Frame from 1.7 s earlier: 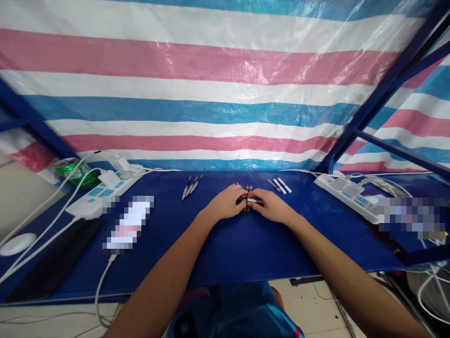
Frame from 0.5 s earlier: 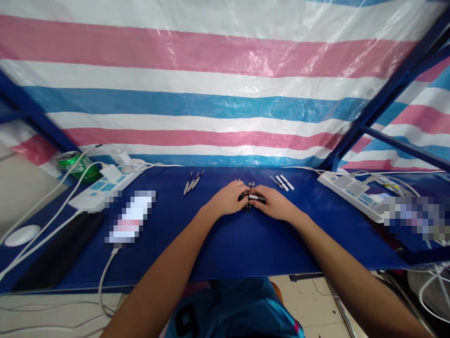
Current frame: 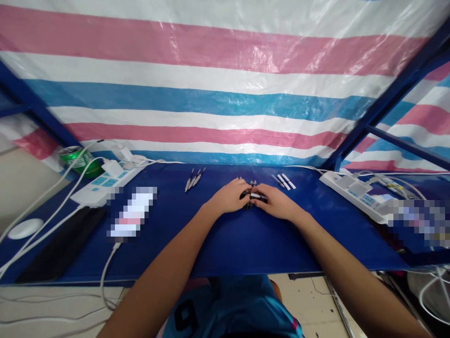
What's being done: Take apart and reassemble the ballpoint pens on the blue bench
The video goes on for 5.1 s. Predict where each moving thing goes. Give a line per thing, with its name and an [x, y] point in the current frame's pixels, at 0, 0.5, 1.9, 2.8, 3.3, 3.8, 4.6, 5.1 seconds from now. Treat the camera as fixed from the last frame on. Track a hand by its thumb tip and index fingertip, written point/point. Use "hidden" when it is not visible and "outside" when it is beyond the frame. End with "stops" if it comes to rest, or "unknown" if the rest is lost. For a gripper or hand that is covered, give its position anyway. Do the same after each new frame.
white and black ballpoint pen: [255, 195] [254, 191] [254, 183] [255, 185] [255, 184] [255, 186] stops
left hand: [250, 196]/[251, 197] [249, 191]/[255, 187] [250, 185]/[246, 179] [250, 188]/[249, 180] [250, 187]/[247, 180] [250, 190]/[252, 183] [251, 187]/[252, 180] [253, 196]/[253, 179]
right hand: [253, 201]/[249, 196] [255, 195]/[252, 192] [257, 187]/[258, 185] [263, 180]/[262, 191] [258, 185]/[259, 189] [256, 188]/[258, 193] [257, 190]/[255, 189] [255, 188]/[257, 196]

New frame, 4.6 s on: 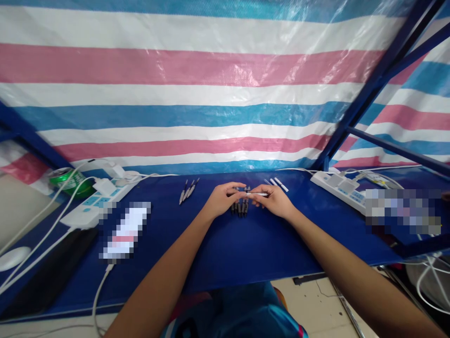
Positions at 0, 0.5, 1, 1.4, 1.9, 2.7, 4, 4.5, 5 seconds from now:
left hand: [245, 194]/[246, 187] [248, 203]/[247, 187] [243, 191]/[244, 189] [242, 190]/[245, 195] [244, 195]/[246, 199] [243, 194]/[246, 193] [246, 203]/[250, 198] stops

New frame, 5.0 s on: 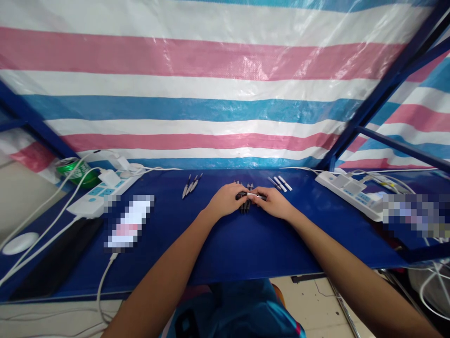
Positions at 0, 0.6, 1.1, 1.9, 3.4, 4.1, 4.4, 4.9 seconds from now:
right hand: [250, 197]/[249, 201] [249, 200]/[249, 202] [249, 202]/[249, 203] [251, 201]/[248, 200] [255, 188]/[256, 192] [255, 190]/[257, 195] [255, 191]/[255, 189] [255, 189]/[255, 197]

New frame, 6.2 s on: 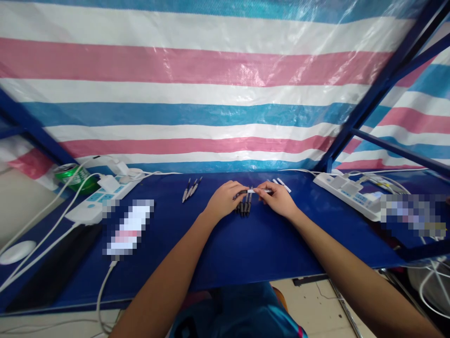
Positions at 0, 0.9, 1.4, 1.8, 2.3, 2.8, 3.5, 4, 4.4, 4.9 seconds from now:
white and black ballpoint pen: [252, 191] [251, 197] [250, 197] [252, 194] [252, 194] [252, 196] [251, 198] stops
left hand: [244, 195]/[250, 191] [247, 200]/[250, 200] [247, 200]/[252, 198] [245, 197]/[252, 194] [245, 197]/[250, 192] [245, 198]/[250, 195] [247, 199]/[252, 198] stops
right hand: [255, 190]/[257, 194] [251, 200]/[253, 203] [252, 199]/[251, 201] [253, 197]/[251, 197] [253, 197]/[252, 196] [252, 199]/[251, 199] [251, 201]/[250, 201] stops

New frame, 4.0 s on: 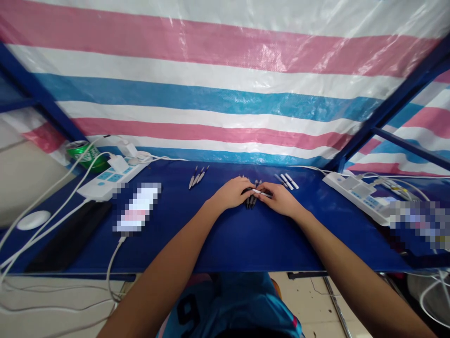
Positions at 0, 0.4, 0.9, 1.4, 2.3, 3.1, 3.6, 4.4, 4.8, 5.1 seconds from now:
left hand: [254, 192]/[257, 193] [253, 193]/[257, 193] [254, 194]/[257, 193] [253, 193]/[257, 194] [254, 185]/[255, 177] [256, 189]/[257, 179] [257, 191]/[260, 183] [254, 195]/[260, 189] [255, 196]/[260, 191] [255, 196]/[260, 193]

